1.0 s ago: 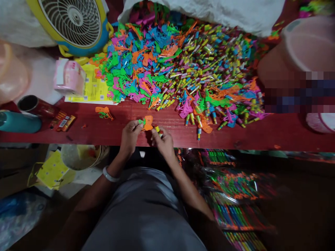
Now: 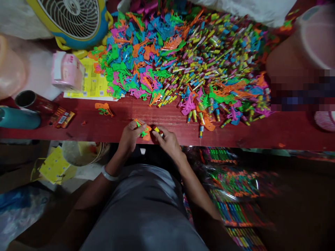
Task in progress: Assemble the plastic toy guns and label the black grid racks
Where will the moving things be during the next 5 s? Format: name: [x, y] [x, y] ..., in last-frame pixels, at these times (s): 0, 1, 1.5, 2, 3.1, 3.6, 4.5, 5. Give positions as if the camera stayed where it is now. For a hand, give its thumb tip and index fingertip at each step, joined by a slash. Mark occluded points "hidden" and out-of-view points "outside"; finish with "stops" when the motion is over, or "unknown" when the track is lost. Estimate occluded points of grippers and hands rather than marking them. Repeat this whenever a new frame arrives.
orange toy gun with green trigger: [143, 130] [141, 127] [141, 127] [200, 97] hidden hidden hidden hidden
orange toy gun with green trigger: [103, 109] [103, 109] [103, 109] [102, 106] [147, 117] [154, 117] [144, 129] [144, 129]
left hand: [149, 124]/[146, 125] [147, 124]/[142, 124] [146, 121]/[142, 124] [120, 106]/[114, 107] [140, 123]/[143, 122] [148, 123]/[148, 118] [149, 122]/[146, 124] [147, 121]/[144, 122]
right hand: [153, 131]/[151, 128] [144, 137]/[150, 139] [148, 132]/[147, 131] [198, 112]/[202, 104] [154, 123]/[154, 125] [154, 120]/[155, 118] [153, 128]/[151, 127] [153, 128]/[150, 128]

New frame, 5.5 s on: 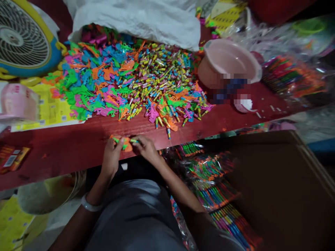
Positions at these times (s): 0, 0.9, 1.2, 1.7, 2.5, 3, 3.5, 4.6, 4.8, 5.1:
green toy gun with orange trigger: hidden hidden hidden [122, 116] [118, 121] [113, 124] [112, 139] [125, 134] [174, 108] hidden
bunch of candy tubes: hidden hidden hidden hidden [133, 107] [139, 121] [126, 141] [141, 138] [181, 115] [140, 130]
left hand: [123, 138]/[121, 138] [124, 121]/[123, 114] [121, 118]/[120, 113] [120, 121]/[117, 116] [118, 126]/[116, 123] [111, 126]/[110, 125] [113, 135]/[112, 138] [121, 132]/[120, 132] [108, 119]/[103, 115] [107, 125]/[106, 123]
right hand: [136, 139]/[134, 139] [155, 110]/[153, 107] [147, 113]/[146, 108] [135, 112]/[141, 109] [127, 108]/[132, 109] [137, 110]/[138, 114] [116, 143]/[122, 139] [136, 135]/[138, 134] [167, 113]/[170, 109] [136, 129]/[136, 126]

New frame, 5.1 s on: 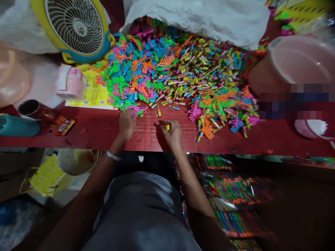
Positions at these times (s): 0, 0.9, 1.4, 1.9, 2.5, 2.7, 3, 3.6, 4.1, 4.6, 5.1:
pink toy gun with green trigger: [137, 110] [147, 128] [146, 132] [145, 132] [146, 133] [143, 133] [133, 138] [89, 161] [102, 150] [127, 148] [134, 148]
bunch of candy tubes: [166, 127] [160, 131] [160, 134] [164, 133] [161, 135] [158, 137] [147, 141] [91, 131] [119, 129] [148, 134] [150, 140]
left hand: [136, 115]/[136, 113] [152, 131]/[150, 128] [150, 128]/[149, 131] [149, 128]/[147, 132] [149, 128]/[148, 131] [148, 130]/[146, 132] [139, 134]/[137, 137] [88, 153]/[93, 154] [107, 142]/[111, 144] [132, 142]/[133, 145] [139, 142]/[136, 149]
right hand: [163, 125]/[163, 122] [148, 132]/[152, 132] [149, 136]/[151, 134] [152, 135]/[154, 133] [149, 136]/[154, 136] [147, 138]/[154, 141] [135, 147]/[144, 150] [89, 132]/[87, 133] [104, 133]/[109, 133] [133, 133]/[133, 134] [140, 137]/[138, 138]

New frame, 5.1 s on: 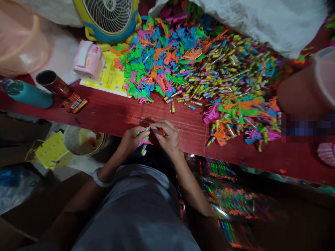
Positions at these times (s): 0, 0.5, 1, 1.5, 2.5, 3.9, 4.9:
pink toy gun with green trigger: [144, 137] [147, 138] [147, 144] [147, 147] [150, 130] [154, 143] [164, 120]
bunch of candy tubes: [162, 132] [164, 134] [168, 138] [169, 140] [165, 140] [168, 135] [168, 142]
left hand: [150, 132]/[145, 139] [150, 134]/[149, 138] [152, 131]/[151, 140] [156, 131]/[154, 142] [149, 117]/[150, 120] [157, 138]/[158, 138] [160, 109]/[162, 111]
right hand: [152, 128]/[149, 128] [153, 129]/[151, 131] [155, 133]/[154, 134] [154, 136]/[155, 138] [152, 137]/[153, 140] [158, 130]/[157, 132] [164, 134]/[165, 140]

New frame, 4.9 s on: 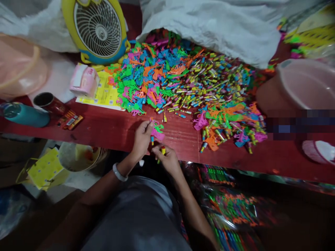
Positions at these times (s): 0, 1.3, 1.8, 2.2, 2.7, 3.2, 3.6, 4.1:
green toy gun with pink trigger: hidden [141, 121] [139, 127] [143, 128] [145, 134] [145, 136] [149, 139] [190, 120]
blue toy gun: hidden [141, 111] [139, 120] stops
bunch of candy tubes: [162, 152] [157, 120] [168, 129] [161, 131] [159, 140] [160, 140] [160, 146] [169, 136]
left hand: [152, 121]/[154, 122] [141, 122]/[139, 117] [143, 124]/[139, 125] [145, 128]/[143, 127] [148, 130]/[146, 131] [150, 133]/[147, 136] [154, 134]/[150, 137] [142, 125]/[136, 124]
right hand: [157, 145]/[159, 150] [150, 122]/[151, 118] [161, 125]/[160, 122] [153, 130]/[155, 130] [152, 138]/[152, 135] [153, 137]/[152, 137] [154, 143]/[153, 142] [164, 133]/[166, 133]

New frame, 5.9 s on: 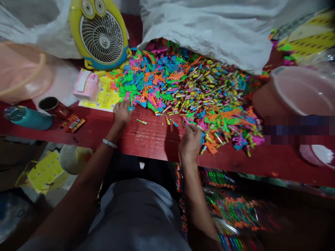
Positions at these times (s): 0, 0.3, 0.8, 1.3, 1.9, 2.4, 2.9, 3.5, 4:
green toy gun with pink trigger: hidden hidden [137, 130] [145, 139] [146, 141] [148, 145] hidden hidden hidden
pink toy gun with green trigger: hidden hidden hidden hidden hidden hidden [144, 122] [139, 125] [147, 129]
left hand: [132, 110]/[130, 101] [138, 129]/[138, 121] [132, 123]/[132, 126] [146, 134]/[143, 136] [149, 135]/[145, 139] [151, 137]/[147, 141] [141, 126]/[140, 122] [138, 132]/[134, 127] [148, 132]/[143, 127]
right hand: [185, 130]/[184, 123] [164, 137]/[163, 130] [159, 136]/[158, 133] [152, 139]/[151, 141] [153, 142]/[151, 142] [155, 146]/[154, 146] [150, 131]/[150, 127] [156, 130]/[157, 133] unknown

